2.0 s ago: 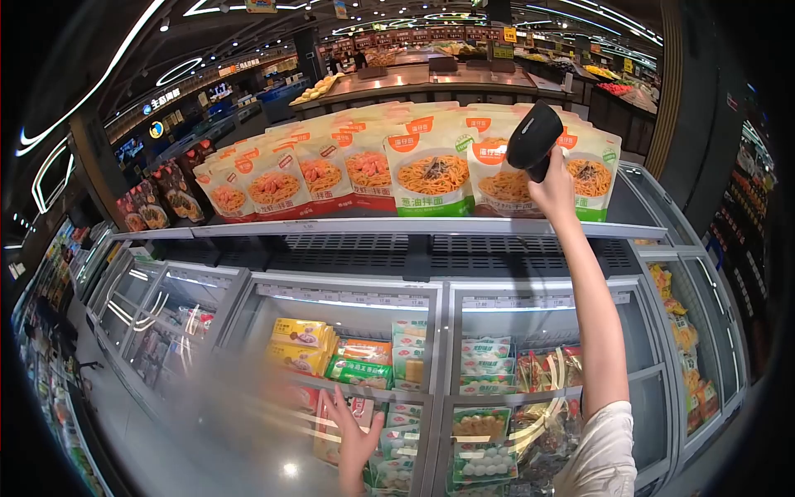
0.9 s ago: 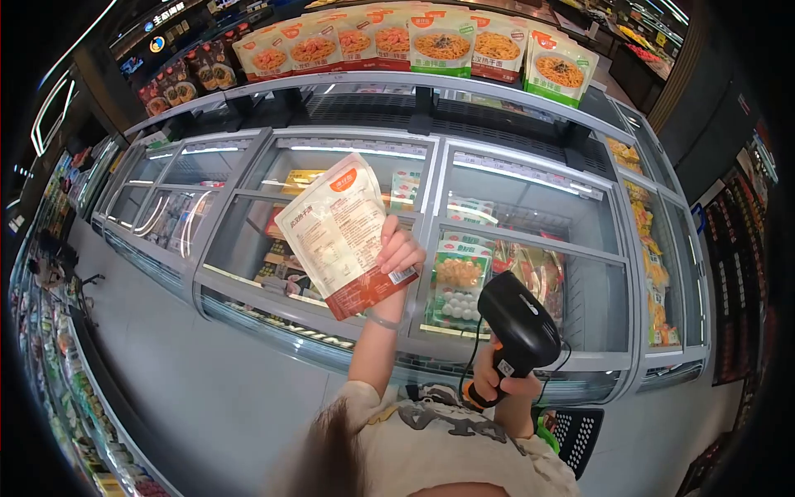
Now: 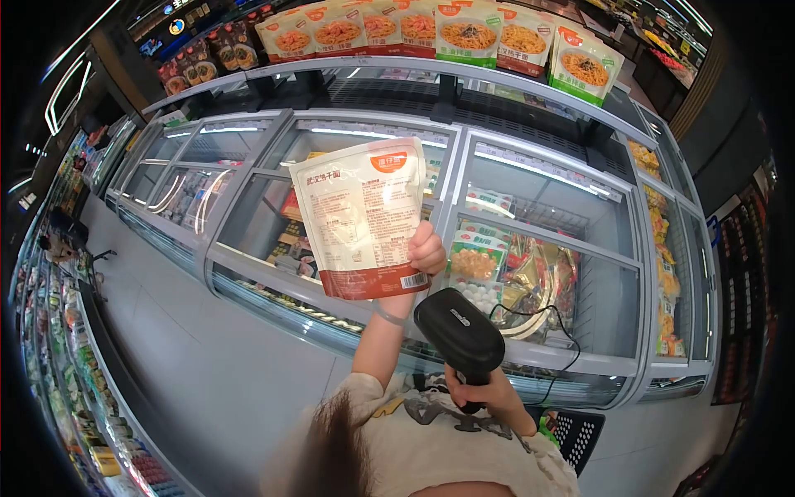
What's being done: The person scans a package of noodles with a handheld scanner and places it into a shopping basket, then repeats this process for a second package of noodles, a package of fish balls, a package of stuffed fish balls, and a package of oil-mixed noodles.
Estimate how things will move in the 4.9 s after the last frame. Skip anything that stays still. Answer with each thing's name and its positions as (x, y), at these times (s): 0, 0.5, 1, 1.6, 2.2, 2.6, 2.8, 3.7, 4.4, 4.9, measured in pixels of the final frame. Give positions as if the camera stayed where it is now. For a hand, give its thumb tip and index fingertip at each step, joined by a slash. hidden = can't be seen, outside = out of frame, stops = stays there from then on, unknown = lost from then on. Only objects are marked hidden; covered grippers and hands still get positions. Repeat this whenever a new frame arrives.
black handheld barcode scanner: (461, 335) (459, 338) (510, 326) (543, 386) (573, 476) outside outside (652, 436) (599, 322) (583, 294)
cream and dark red noodle pouch: (361, 220) (363, 222) (345, 220) (432, 229) (594, 412) (574, 481) (588, 469) hidden hidden hidden
left hand: (409, 224)/(406, 248) (409, 224)/(408, 250) (395, 211)/(388, 231) (483, 241)/(471, 260) (605, 399)/(596, 403) (585, 459)/(582, 461) (593, 453)/(593, 454) (573, 394)/(574, 394) (465, 307)/(466, 310) (319, 311)/(320, 312)
right hand: (455, 394)/(447, 371) (454, 397)/(449, 384) (494, 379)/(488, 343) (509, 425)/(520, 384) (536, 467)/(569, 460) outside outside (638, 456)/(652, 429) (587, 356)/(590, 312) (576, 317)/(578, 286)

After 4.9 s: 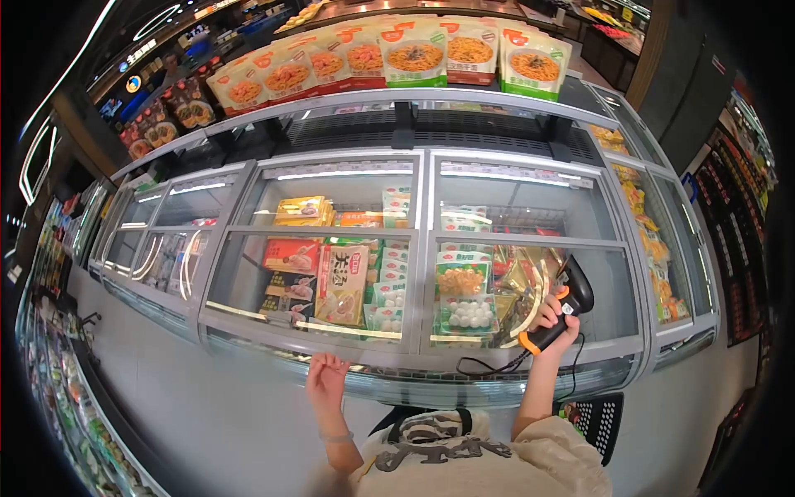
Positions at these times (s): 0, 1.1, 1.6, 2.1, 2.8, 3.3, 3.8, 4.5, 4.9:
black handheld barcode scanner: (571, 296) (412, 280) (423, 278) (433, 279) (447, 280) (470, 265) (479, 256) (408, 275) (324, 285)
cream and green noodle pouch: (414, 55) (414, 55) (414, 55) (414, 55) (414, 55) (414, 55) (414, 55) (284, 120) (187, 214)
left hand: (320, 364)/(321, 364) (200, 302)/(203, 302) (214, 273)/(217, 272) unknown
right hand: (569, 320)/(566, 289) (397, 286)/(408, 274) (411, 282)/(420, 272) unknown

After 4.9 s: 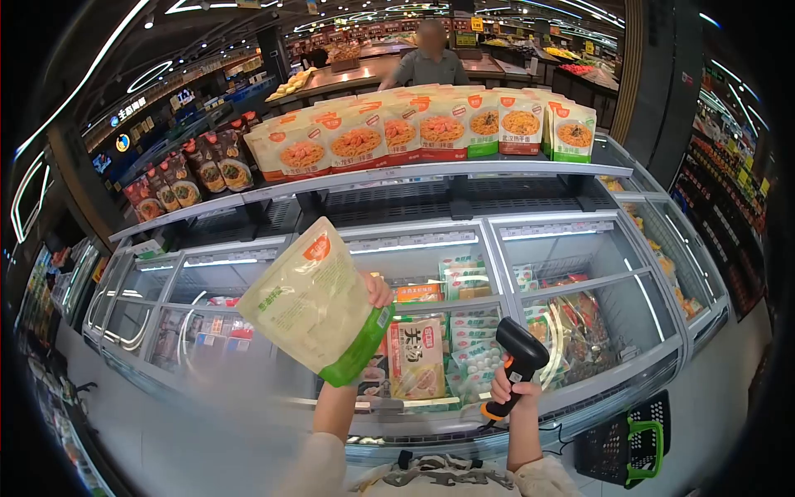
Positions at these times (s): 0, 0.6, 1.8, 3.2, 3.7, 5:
black handheld barcode scanner: (520, 354) (500, 384) (485, 397) (410, 403) (409, 406) (486, 383)
cream and green noodle pouch: (318, 302) (316, 340) (318, 356) (314, 320) (315, 322) (411, 367)
left hand: (352, 282)/(369, 289) (344, 327)/(366, 340) (339, 344)/(371, 365) (358, 300)/(365, 330) (357, 302)/(367, 333) (370, 371)/(387, 360)
right hand: (518, 388)/(506, 357) (494, 419)/(484, 385) (477, 432)/(469, 397) (404, 444)/(397, 412) (404, 447)/(396, 418) (450, 413)/(468, 385)

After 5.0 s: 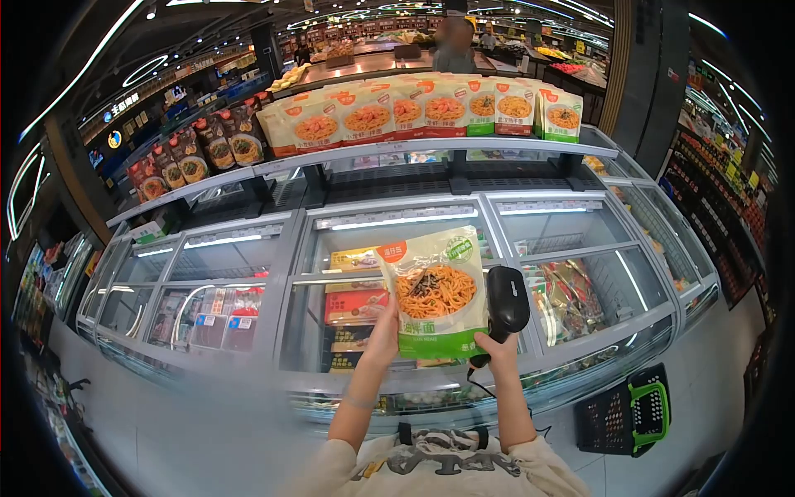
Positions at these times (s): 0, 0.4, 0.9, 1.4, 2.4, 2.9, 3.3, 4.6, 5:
black handheld barcode scanner: (506, 304) (507, 322) (543, 352) (639, 394) (671, 356) (679, 378) (702, 386) (677, 389) (675, 391)
cream and green noodle pouch: (436, 293) (431, 320) (437, 345) (507, 377) (562, 375) (583, 311) (643, 366) (656, 375) (656, 375)
black shopping basket with green handle: (624, 413) (624, 413) (624, 413) (624, 413) (624, 413) (624, 413) (624, 413) (685, 386) (679, 387)
left hand: (396, 302)/(410, 294) (418, 363)/(421, 339) (455, 411)/(453, 388) (579, 452)/(573, 429) (628, 374)/(625, 371) (661, 324)/(657, 319) (691, 353)/(686, 352) (661, 393)/(667, 382) (656, 389)/(662, 376)
right hand: (476, 337)/(489, 310) (485, 351)/(492, 326) (522, 388)/(531, 358) (620, 421)/(625, 400) (655, 373)/(646, 363) (670, 388)/(669, 384) (693, 404)/(692, 402) (667, 398)/(670, 395) (665, 400)/(670, 397)

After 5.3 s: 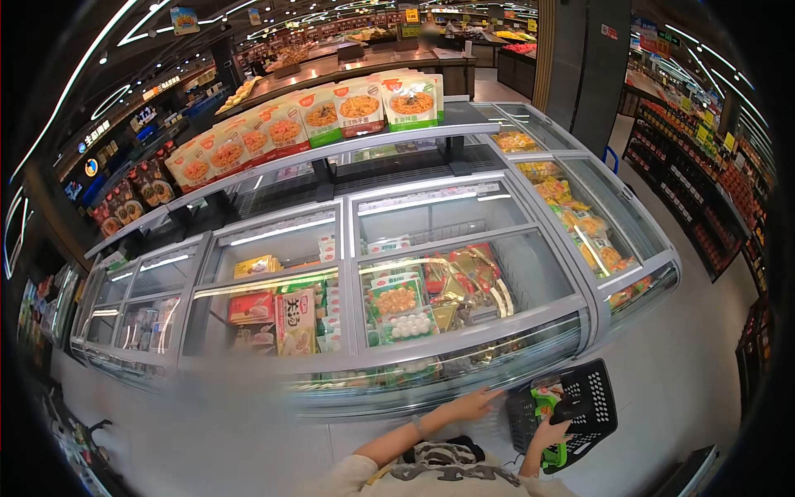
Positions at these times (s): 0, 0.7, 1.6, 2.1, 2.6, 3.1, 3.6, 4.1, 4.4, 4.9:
black handheld barcode scanner: (565, 413) (574, 410) (617, 382) (636, 376) (644, 374) (648, 370) (652, 364) stops
black shopping basket with green handle: (564, 411) (570, 409) (599, 396) (608, 386) (614, 383) stops
left hand: (490, 408)/(503, 391) (477, 414)/(490, 395) (592, 423)/(604, 408) (604, 413)/(614, 399) (631, 381)/(641, 369) (628, 375)/(637, 371) (626, 342)/(631, 337) (551, 278)/(552, 269) (513, 291)/(509, 277) (506, 306)/(496, 301)
right hand: (551, 416)/(572, 416) (563, 407)/(579, 408) (602, 389)/(616, 388) (621, 382)/(634, 379) (632, 380)/(638, 379) (636, 376)/(642, 378) (640, 371)/(646, 371) stops

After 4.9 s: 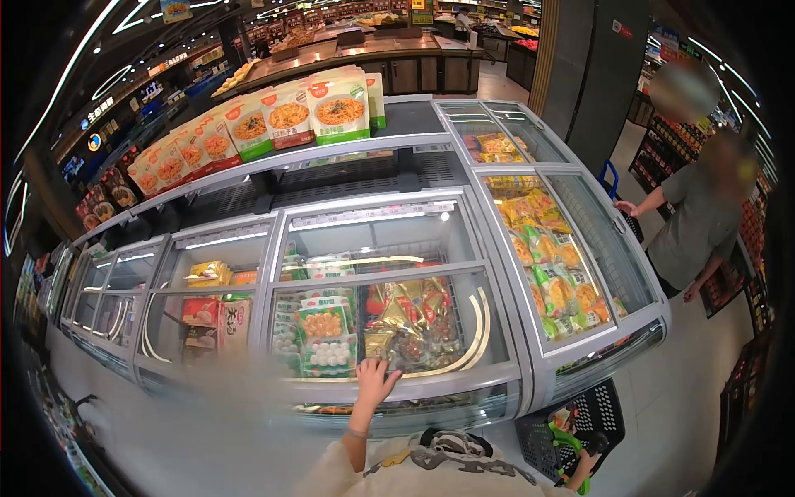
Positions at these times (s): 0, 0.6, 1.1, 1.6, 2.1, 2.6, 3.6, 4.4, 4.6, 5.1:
black handheld barcode scanner: (596, 445) (592, 442) (569, 454) (564, 457) (561, 460) (543, 468) (525, 474) (527, 475) (527, 462) (470, 401)
black shopping basket with green handle: (573, 431) (561, 433) (542, 443) (539, 444) (542, 442) (528, 445) (519, 443) (525, 445) (514, 447) (438, 469)
sliding glass freezer lid: (390, 331) (383, 331) (380, 332) (377, 305) (378, 265) (375, 250) stops
green and white stuffed fish ball packet: (323, 318) (323, 318) (323, 318) (323, 318) (323, 318) (323, 318) (323, 318) (323, 312) (319, 310) (298, 287)
left hand: (399, 373)/(389, 365) (395, 374)/(387, 364) (389, 374)/(388, 363) (385, 342)/(387, 331) (384, 283)/(388, 274) (380, 268)/(384, 256) (330, 321)/(325, 303) (329, 338)/(332, 329) (326, 328)/(332, 317) (284, 295)/(284, 278)
right hand: (581, 452)/(593, 451) (576, 449)/(580, 446) (555, 463)/(560, 460) (550, 466)/(554, 462) (546, 470)/(552, 465) (526, 477)/(534, 472) (506, 480)/(519, 476) (504, 482)/(519, 482) (503, 472)/(522, 468) (439, 423)/(456, 406)

